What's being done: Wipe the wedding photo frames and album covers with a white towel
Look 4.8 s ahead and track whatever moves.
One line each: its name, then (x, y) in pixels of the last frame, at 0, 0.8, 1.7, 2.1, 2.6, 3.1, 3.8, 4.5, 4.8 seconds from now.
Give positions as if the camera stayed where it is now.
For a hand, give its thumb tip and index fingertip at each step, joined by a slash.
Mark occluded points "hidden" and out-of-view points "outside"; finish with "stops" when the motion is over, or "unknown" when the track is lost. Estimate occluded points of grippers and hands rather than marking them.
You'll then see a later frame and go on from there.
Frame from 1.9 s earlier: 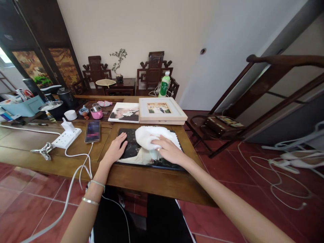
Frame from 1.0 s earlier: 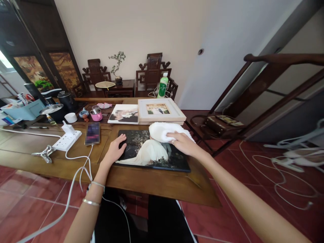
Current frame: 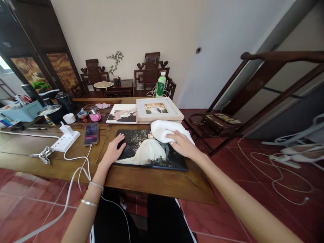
white towel: (169, 131) (167, 130) (165, 131) (169, 153) (162, 135) (155, 166) (149, 137) (146, 132) (143, 139)
right hand: (173, 142)/(163, 139) (172, 139)/(163, 138) (167, 141)/(158, 138) (175, 173)/(162, 170) (160, 148)/(150, 144) (164, 191)/(148, 187) (145, 151)/(136, 145) (142, 144)/(135, 138) (137, 152)/(129, 145)

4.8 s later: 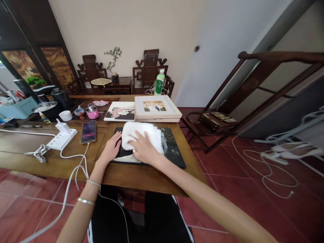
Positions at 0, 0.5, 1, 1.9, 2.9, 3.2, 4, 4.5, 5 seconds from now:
white towel: (141, 137) (164, 145) (135, 147) (127, 127) (173, 168) (168, 136) (171, 153) (168, 140) (163, 140)
left hand: (121, 140)/(125, 134) (122, 140)/(124, 135) (115, 135)/(120, 129) (123, 141)/(126, 137) stops
right hand: (135, 150)/(127, 143) (163, 160)/(153, 154) (134, 165)/(123, 162) (124, 132)/(115, 131) (187, 196)/(176, 200) (173, 148)/(163, 148) (179, 173)/(168, 173) (169, 157)/(158, 152) (165, 154)/(155, 151)

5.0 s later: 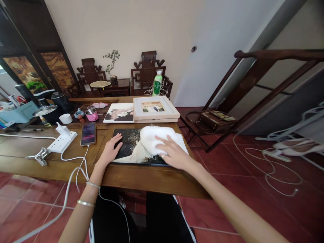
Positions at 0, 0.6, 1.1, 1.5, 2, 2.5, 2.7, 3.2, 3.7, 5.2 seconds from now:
white towel: (162, 140) (163, 159) (156, 129) (150, 160) (148, 130) (142, 164) (143, 145) (140, 140) (158, 139) (136, 129)
right hand: (164, 154)/(154, 152) (169, 181)/(157, 181) (153, 138)/(146, 134) (154, 184)/(141, 180) (144, 140)/(138, 136) (145, 190)/(133, 186) (142, 161)/(133, 157) (134, 155)/(126, 149) (154, 152)/(147, 147) (134, 134)/(126, 134)

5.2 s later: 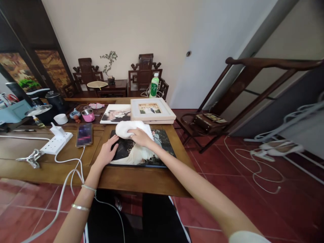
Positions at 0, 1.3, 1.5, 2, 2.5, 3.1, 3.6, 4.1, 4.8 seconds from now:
white towel: (133, 130) (162, 133) (166, 154) (159, 132) (164, 170) (152, 136) (144, 144) (142, 149) (134, 131)
right hand: (131, 135)/(123, 136) (164, 144)/(157, 144) (173, 173)/(165, 175) (159, 143)/(152, 140) (174, 196)/(165, 198) (148, 147)/(141, 143) (143, 158)/(134, 154) (140, 166)/(130, 162) (127, 141)/(122, 137)

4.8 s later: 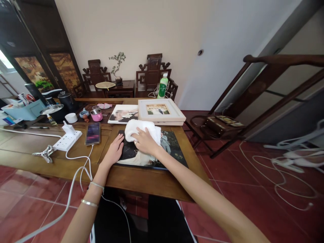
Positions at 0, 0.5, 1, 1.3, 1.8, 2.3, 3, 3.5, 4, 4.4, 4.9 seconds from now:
white towel: (142, 131) (162, 153) (139, 147) (150, 155) (132, 130) (164, 131) (169, 135) (175, 160) (169, 131) (175, 156) (167, 140)
left hand: (123, 143)/(126, 136) (123, 143)/(126, 137) (119, 138)/(121, 131) (124, 141)/(126, 135) stops
right hand: (135, 141)/(130, 137) (165, 172)/(154, 169) (132, 162)/(123, 157) (154, 172)/(144, 169) (127, 133)/(121, 131) (164, 139)/(158, 136) (170, 146)/(163, 144) (181, 180)/(174, 183) (169, 139)/(161, 137) (180, 175)/(172, 177) (167, 152)/(159, 150)

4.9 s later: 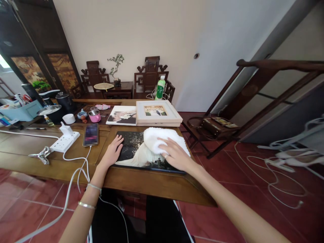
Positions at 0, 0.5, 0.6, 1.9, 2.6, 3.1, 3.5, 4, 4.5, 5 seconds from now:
white towel: (165, 141) (160, 170) (159, 170) (143, 132) (145, 138) (138, 158) (146, 135) (142, 132) (169, 153) (167, 134)
left hand: (123, 144)/(125, 139) (122, 144)/(125, 138) (122, 144)/(125, 138) (121, 144)/(124, 138) (122, 144)/(124, 137) (120, 141)/(121, 133) (124, 145)/(127, 140) stops
right hand: (164, 153)/(156, 151) (162, 193)/(150, 188) (162, 192)/(149, 187) (136, 142)/(130, 138) (138, 148)/(132, 143) (143, 176)/(133, 178) (140, 141)/(134, 139) (141, 135)/(135, 136) (171, 170)/(164, 171) (167, 142)/(161, 141)

